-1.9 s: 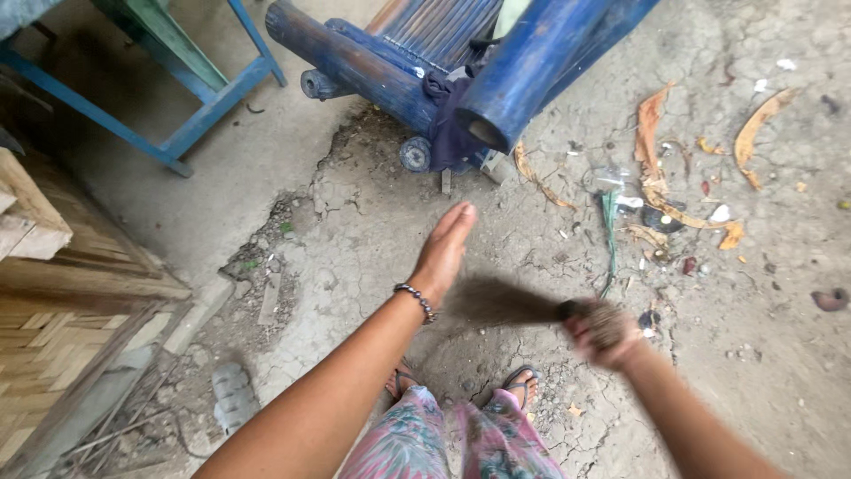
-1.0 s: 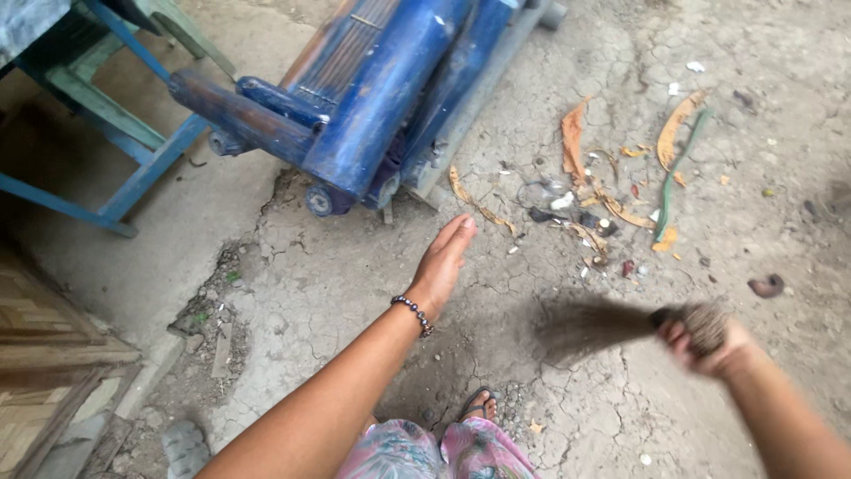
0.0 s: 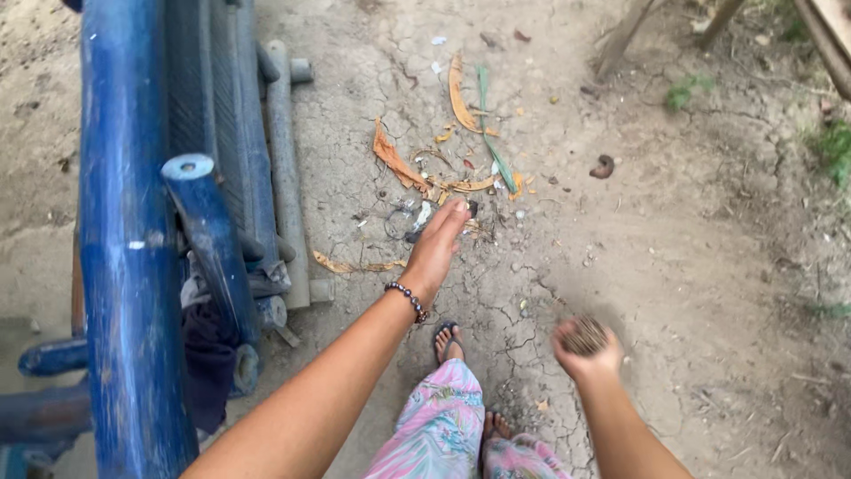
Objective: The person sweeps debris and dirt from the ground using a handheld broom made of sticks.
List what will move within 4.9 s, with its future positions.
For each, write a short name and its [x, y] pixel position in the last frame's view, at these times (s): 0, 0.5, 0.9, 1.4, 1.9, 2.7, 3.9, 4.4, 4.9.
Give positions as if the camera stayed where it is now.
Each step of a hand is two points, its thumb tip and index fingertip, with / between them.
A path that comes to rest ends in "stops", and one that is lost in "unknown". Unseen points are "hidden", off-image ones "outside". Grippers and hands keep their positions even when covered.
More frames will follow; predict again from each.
stick broom with black band: [581, 333] [602, 302] [482, 203] [551, 203] [496, 72] [568, 41] [448, 192] [397, 105] [343, 179]
broad orange dried leaf: [392, 157] [392, 157] [392, 157] [392, 157] [392, 157] [392, 157] [392, 157] [321, 18] [365, 39]
long green leaf strip: [485, 133] [485, 133] [485, 133] [485, 133] [482, 50] [468, 80] stops
curved yellow-orange dried leaf: [457, 96] [457, 96] [457, 96] [457, 96] outside [446, 52] stops
thin tan dried leaf: [348, 266] [348, 266] [348, 266] [348, 266] [348, 266] [348, 266] [348, 266] [348, 266] [334, 169]
dark gray scrap: hidden hidden hidden [354, 47] [369, 86] stops
left hand: [457, 212]/[459, 203] [482, 159]/[484, 161] [452, 131]/[458, 137] [414, 88]/[421, 98] [417, 44]/[420, 58] outside/[444, 15] [324, 133]/[330, 144] [296, 227]/[306, 231] [290, 252]/[301, 255]
right hand: [606, 328]/[588, 320] [611, 316]/[577, 308] [504, 214]/[475, 218] [572, 191]/[540, 187] [536, 79]/[504, 98] [601, 47]/[570, 71] [448, 157]/[456, 177] [416, 92]/[419, 116] [351, 141]/[353, 160]

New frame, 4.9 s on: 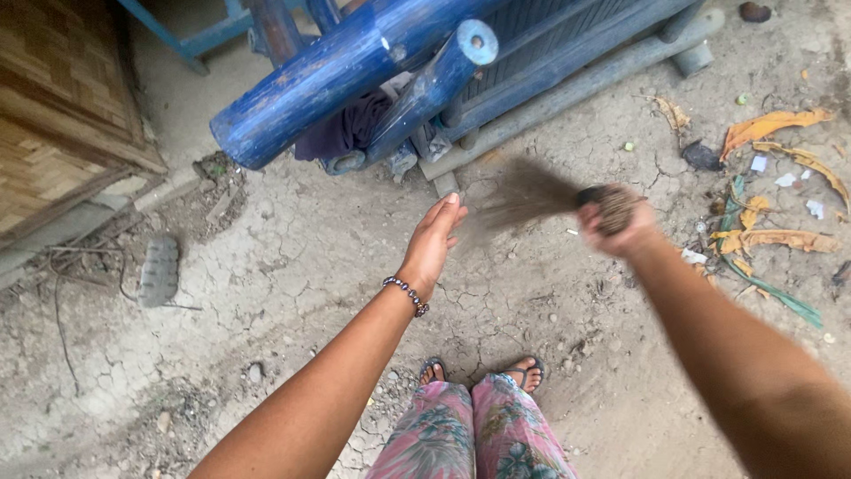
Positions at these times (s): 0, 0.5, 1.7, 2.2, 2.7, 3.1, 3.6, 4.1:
stick broom with black band: [561, 198] [570, 262] outside [705, 377] outside outside outside outside
long green leaf strip: [745, 273] [745, 273] [803, 210] [847, 246] stops
thin tan dried leaf: [583, 154] [729, 94] [738, 100] stops
left hand: [452, 199]/[457, 198] [503, 192]/[504, 192] [618, 188]/[604, 188] [688, 186]/[665, 186] [787, 215]/[748, 212] outside/[849, 219] outside outside
right hand: [610, 195]/[588, 202] [629, 269]/[591, 283] outside/[835, 319] [792, 385]/[744, 397] outside/[830, 453] outside outside outside

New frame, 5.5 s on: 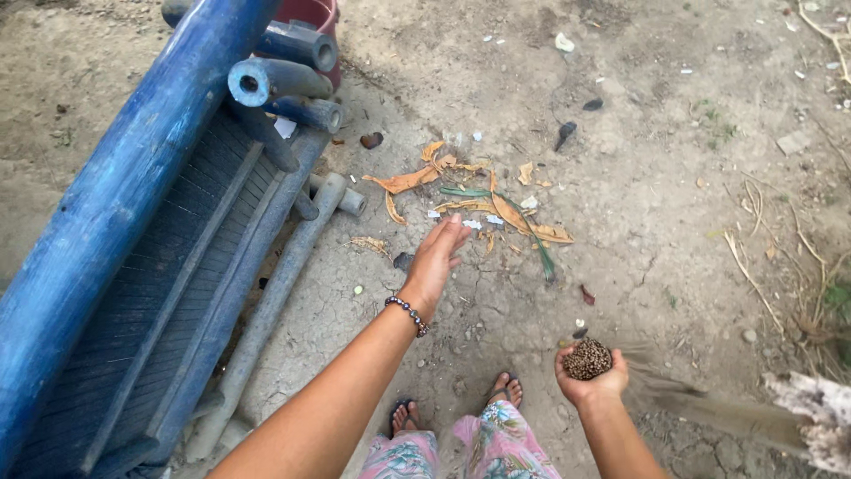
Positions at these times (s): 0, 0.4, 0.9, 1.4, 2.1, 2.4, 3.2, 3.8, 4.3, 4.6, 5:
stick broom with black band: [593, 361] [553, 259] [615, 288] [667, 222] [629, 151] [731, 183] [677, 120] [757, 168] [767, 90] [721, 99] [704, 40]
long green leaf strip: [516, 213] [483, 185] [489, 148] stops
curved yellow-orange dried leaf: [521, 222] [521, 222] [521, 222] [519, 143] [523, 124] stops
left hand: [453, 218]/[459, 218] [505, 216]/[506, 215] [552, 192]/[546, 194] [620, 146]/[606, 156] [667, 53]/[650, 76] [638, 31]/[626, 54] outside/[666, 12] outside/[697, 2] outside outside outside
right hand: [609, 340]/[582, 332] [596, 281]/[557, 294] [633, 277]/[611, 276] [683, 236]/[653, 246] [665, 164]/[627, 175] [745, 197]/[714, 202] [710, 134]/[672, 151] [776, 169]/[747, 181] [800, 98]/[768, 116] [731, 91]/[718, 101] [746, 35]/[723, 63]

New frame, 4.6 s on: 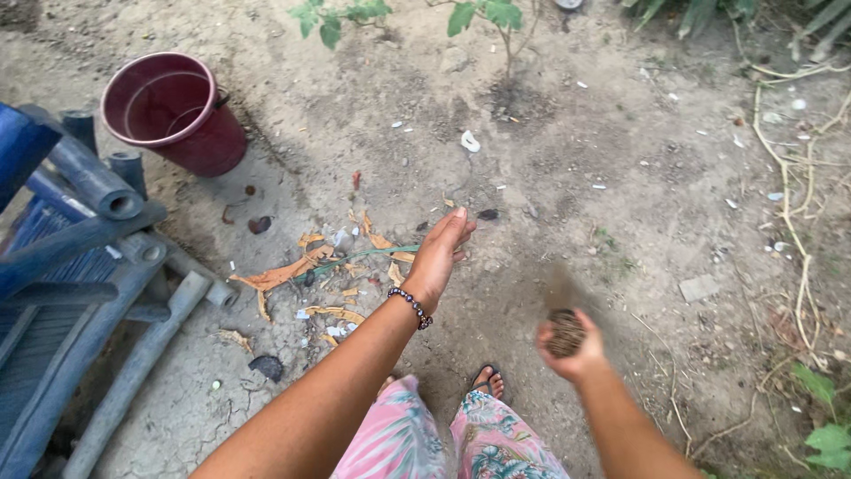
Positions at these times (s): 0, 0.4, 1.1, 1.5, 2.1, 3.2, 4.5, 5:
stick broom with black band: [562, 317] [525, 265] [449, 234] [642, 201] [571, 203] [748, 251] [625, 215] [725, 196]
left hand: [458, 213]/[462, 213] [456, 193]/[461, 195] [476, 127]/[480, 137] [500, 106]/[499, 121] [589, 99]/[578, 115] [638, 103]/[621, 123] [627, 73]/[622, 99] [589, 73]/[577, 101]
right hand: [576, 311]/[559, 318] [569, 277]/[537, 303] [492, 233]/[473, 263] [657, 202]/[632, 217] [616, 214]/[599, 240] [758, 248]/[727, 261] [647, 218]/[626, 240] [735, 197]/[710, 216]

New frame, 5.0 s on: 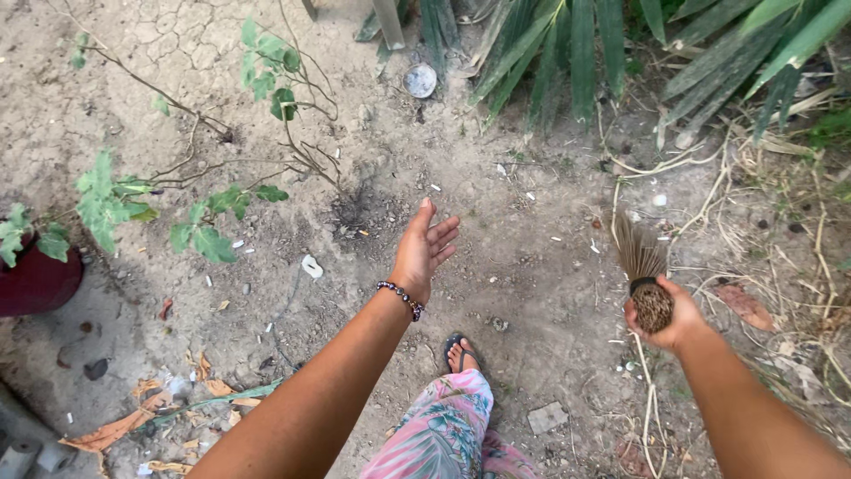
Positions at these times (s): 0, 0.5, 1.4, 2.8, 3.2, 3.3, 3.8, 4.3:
stick broom with black band: [642, 273] [565, 299] [556, 205] [445, 284] [358, 320] [359, 321] [282, 288] [352, 393]
left hand: [424, 202]/[435, 208] [401, 198]/[417, 205] [408, 272]/[420, 266] [262, 437]/[287, 404] [240, 433]/[268, 403] [236, 437]/[264, 406] outside/[243, 451] outside
right hand: [651, 278]/[629, 293] [616, 303]/[602, 334] [578, 201]/[575, 227] [459, 277]/[466, 302] [379, 310]/[393, 333] [379, 317]/[393, 336] [278, 266]/[282, 286] [330, 363]/[364, 376]

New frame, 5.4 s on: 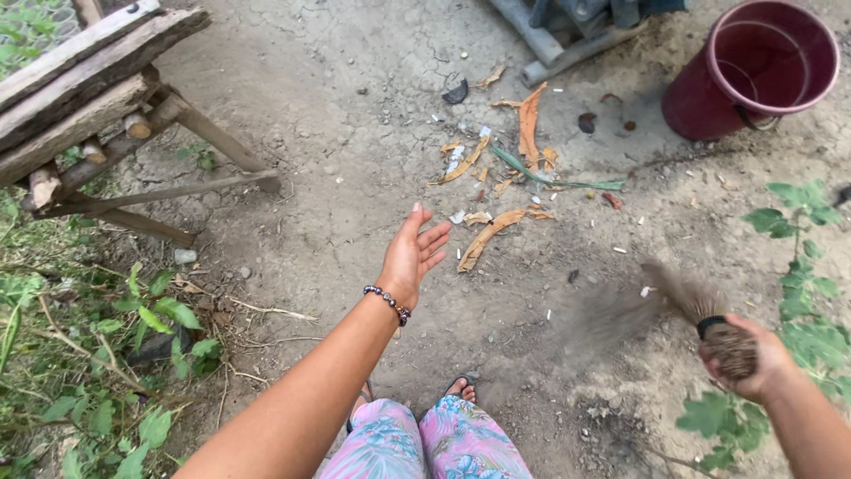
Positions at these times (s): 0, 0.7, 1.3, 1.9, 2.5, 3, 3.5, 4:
stick broom with black band: [702, 314] [493, 276] [519, 292] [609, 287] [636, 248] [391, 262] [558, 222] [316, 198]
curved yellow-orange dried leaf: [492, 230] [492, 230] [687, 206] [682, 188] stops
left hand: [416, 208]/[432, 215] [363, 206]/[386, 212] [368, 193]/[393, 202] [363, 184]/[390, 195] [344, 161]/[374, 174] [345, 147]/[375, 160] [269, 161]/[300, 173] [206, 136]/[251, 147]
right hand: [725, 319]/[704, 331] [540, 273]/[522, 277] [577, 300]/[541, 310] [648, 304]/[618, 312] [615, 271]/[599, 281] [403, 241]/[381, 263] [548, 221]/[535, 231] [343, 184]/[329, 200]

